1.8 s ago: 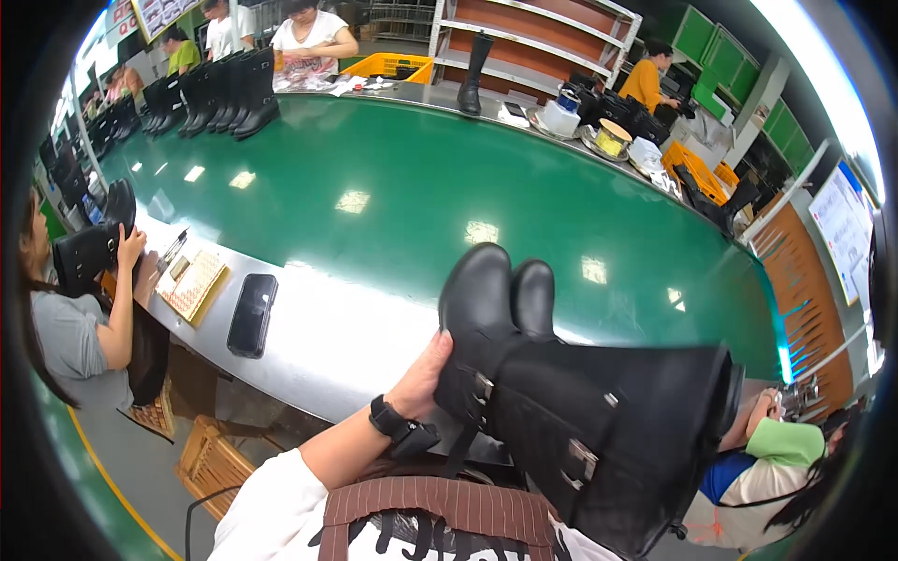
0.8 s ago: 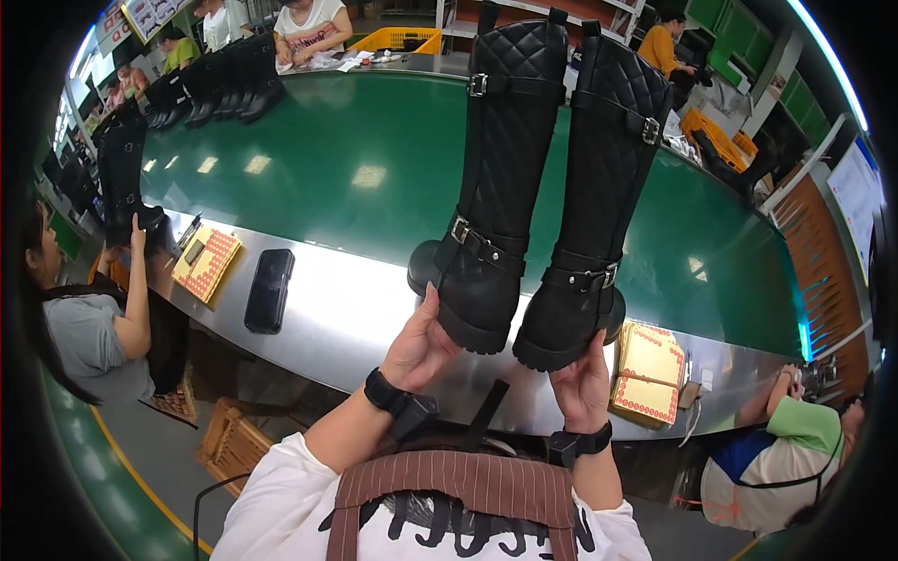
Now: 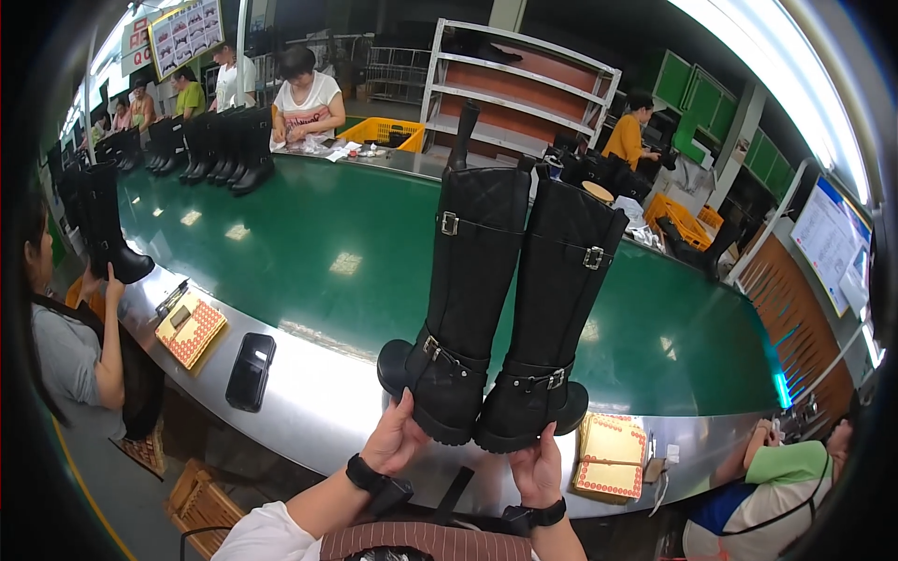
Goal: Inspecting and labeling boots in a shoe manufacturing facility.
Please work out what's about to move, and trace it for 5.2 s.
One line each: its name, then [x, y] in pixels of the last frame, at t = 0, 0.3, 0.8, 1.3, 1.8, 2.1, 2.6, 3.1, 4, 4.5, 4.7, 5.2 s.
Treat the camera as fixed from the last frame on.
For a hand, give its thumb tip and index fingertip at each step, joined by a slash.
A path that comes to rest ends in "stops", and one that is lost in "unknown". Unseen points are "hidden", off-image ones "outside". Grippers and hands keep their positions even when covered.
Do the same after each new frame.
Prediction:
tall black buckled boot: [463, 302] [485, 305] [574, 413] [597, 436] [594, 361] [591, 343] [560, 260] [564, 254] [534, 214] [525, 226] stops
tall black buckled boot: [550, 316] [560, 324] [612, 460] [620, 488] [619, 405] [609, 385] [526, 264] [530, 262] [499, 216] stops
left hand: [407, 389]/[425, 375] [416, 394]/[457, 395] [464, 419]/[494, 436] [463, 426]/[482, 405] [462, 424]/[450, 349] [471, 430]/[453, 358] [371, 361]/[376, 351] [360, 364]/[366, 363] [343, 362]/[348, 362] [368, 389]/[375, 389] [377, 396]/[383, 396] [425, 481]/[430, 483]
right hand: [554, 421]/[531, 406] [534, 434]/[521, 407] [535, 417]/[521, 401] [581, 455]/[566, 428] [573, 423]/[588, 391] [578, 412]/[577, 384] [505, 296]/[536, 289] [511, 290]/[529, 293] [487, 295]/[500, 271] [576, 413]/[586, 389] [633, 454]/[646, 437] [637, 481]/[653, 473]

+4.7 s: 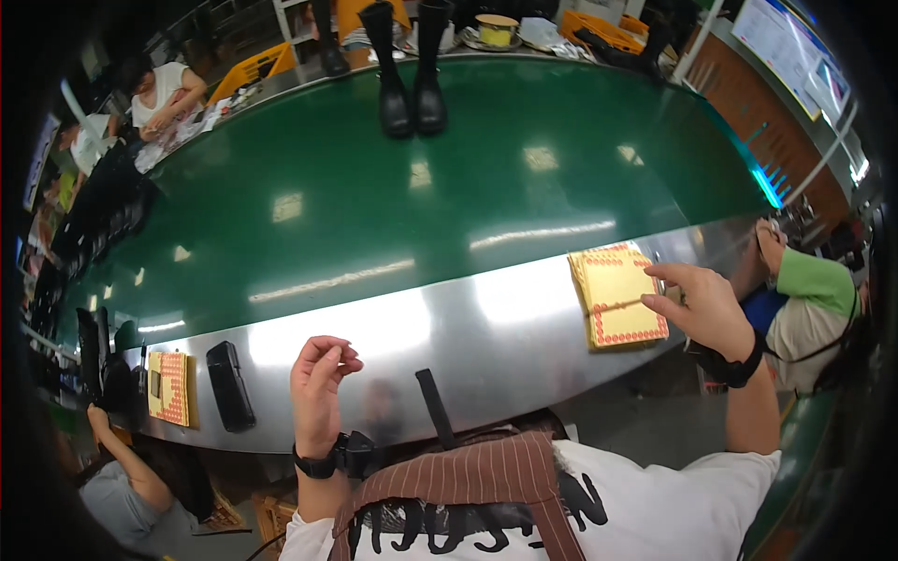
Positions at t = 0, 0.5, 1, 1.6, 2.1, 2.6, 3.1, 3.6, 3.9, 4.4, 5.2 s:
banded stack of yellow sticker sheets: [617, 297] [617, 297] [628, 300] [628, 298] [634, 284] [524, 322] [518, 324] [510, 323] [516, 323] [509, 328] [503, 325]
left hand: [333, 351]/[340, 347] [434, 411]/[442, 406] [575, 315]/[561, 296] [598, 303]/[600, 261] [550, 275]/[549, 280] [506, 322]/[489, 291] [506, 326]/[491, 292] [481, 300]/[493, 288] [480, 296]/[495, 285] [487, 385]/[471, 320] [480, 364]/[468, 311]
right hand: [649, 300]/[656, 274] [659, 318]/[673, 303] [644, 345]/[663, 309] [639, 338]/[648, 314] [620, 343]/[643, 307] [534, 302]/[530, 291] [512, 300]/[506, 274] [553, 324]/[548, 321] [533, 300]/[531, 289] [517, 285]/[515, 262] [520, 370]/[505, 352]

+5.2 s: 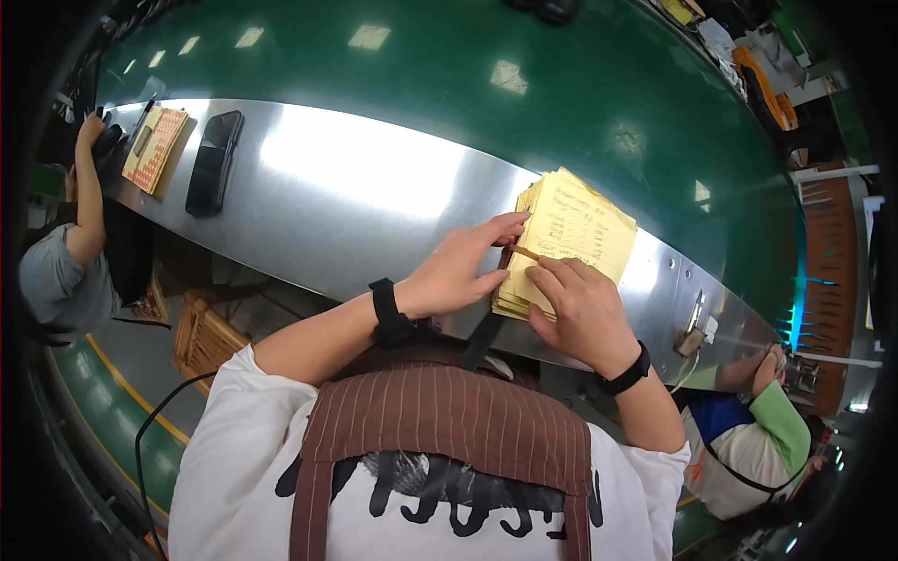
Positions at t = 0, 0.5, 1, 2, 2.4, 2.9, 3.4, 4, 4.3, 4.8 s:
left hand: [502, 274]/[526, 212] [509, 277]/[526, 216] [510, 285]/[521, 222] [509, 287]/[519, 275] [508, 281]/[515, 269] [501, 284]/[502, 274] [504, 296]/[519, 273] [507, 285]/[519, 276] [502, 286]/[519, 267] [504, 299]/[514, 290]
right hand: [538, 307]/[538, 278] [533, 306]/[534, 267] [548, 284]/[555, 276] [549, 277]/[557, 270] [549, 274]/[555, 268] [548, 273]/[553, 267] [544, 277]/[553, 268] [546, 271]/[553, 265] [545, 273]/[555, 267] [541, 286]/[552, 280]

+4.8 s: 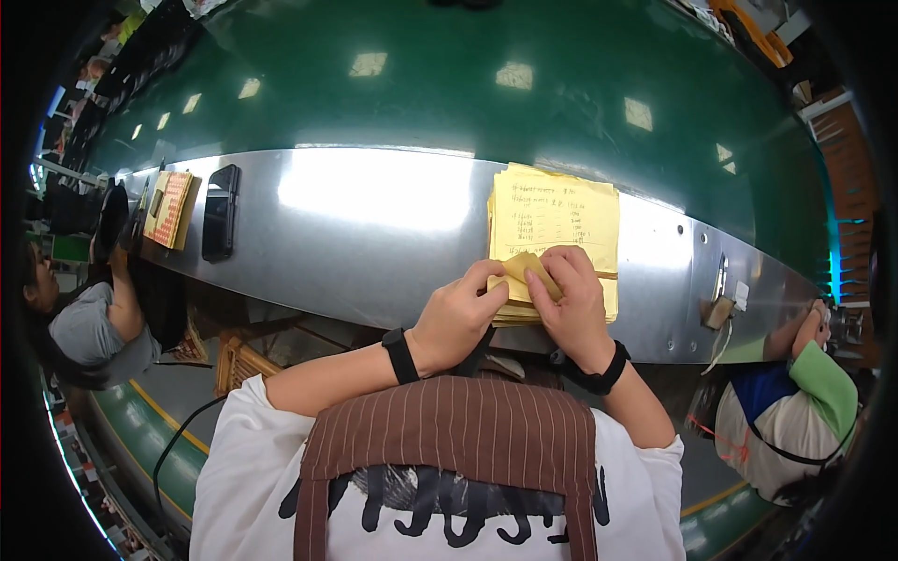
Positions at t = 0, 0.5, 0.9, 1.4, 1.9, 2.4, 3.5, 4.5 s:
left hand: [496, 297]/[504, 285] [496, 307]/[500, 299] [494, 316]/[493, 312] [494, 317]/[503, 307] [496, 329]/[511, 317] [495, 327]/[505, 313] [527, 344]/[540, 324] [532, 352]/[580, 314]
right hand: [531, 277]/[541, 269] [526, 288]/[533, 285] [532, 281]/[539, 280] [533, 285]/[545, 284] [535, 289]/[541, 283] [528, 310]/[524, 297] [588, 284]/[597, 275] [608, 246]/[624, 218]

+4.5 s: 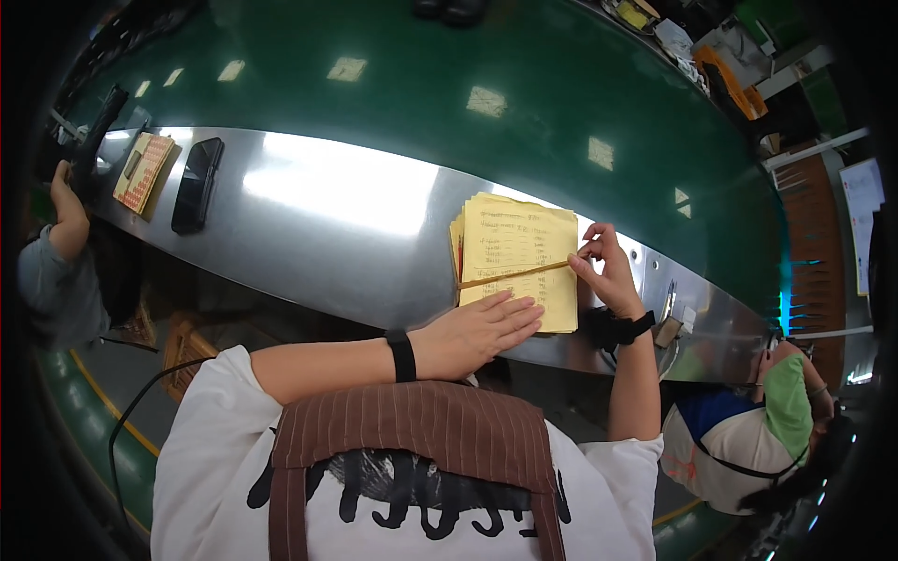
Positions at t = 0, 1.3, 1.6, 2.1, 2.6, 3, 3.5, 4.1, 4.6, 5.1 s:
banded stack of yellow sticker sheets: [516, 264] [515, 265] [512, 263] [548, 260] [591, 256] [589, 260] [561, 278] [562, 318] [549, 281] [552, 283]
left hand: [489, 357]/[539, 323] [460, 281]/[454, 274] [451, 287]/[450, 275] [490, 296]/[522, 255] [549, 274]/[559, 230] [523, 235]/[545, 239] [511, 277]/[523, 258] [506, 302]/[527, 277] [515, 282]/[513, 231] [537, 284]/[534, 248]
right hand: [568, 264]/[585, 240] [495, 343]/[474, 311] [535, 282]/[541, 255] [518, 330]/[564, 266] [592, 306]/[621, 268] [633, 324]/[632, 285] [610, 336]/[610, 302] [648, 334]/[647, 324] [598, 308]/[586, 274] [590, 294]/[588, 279]

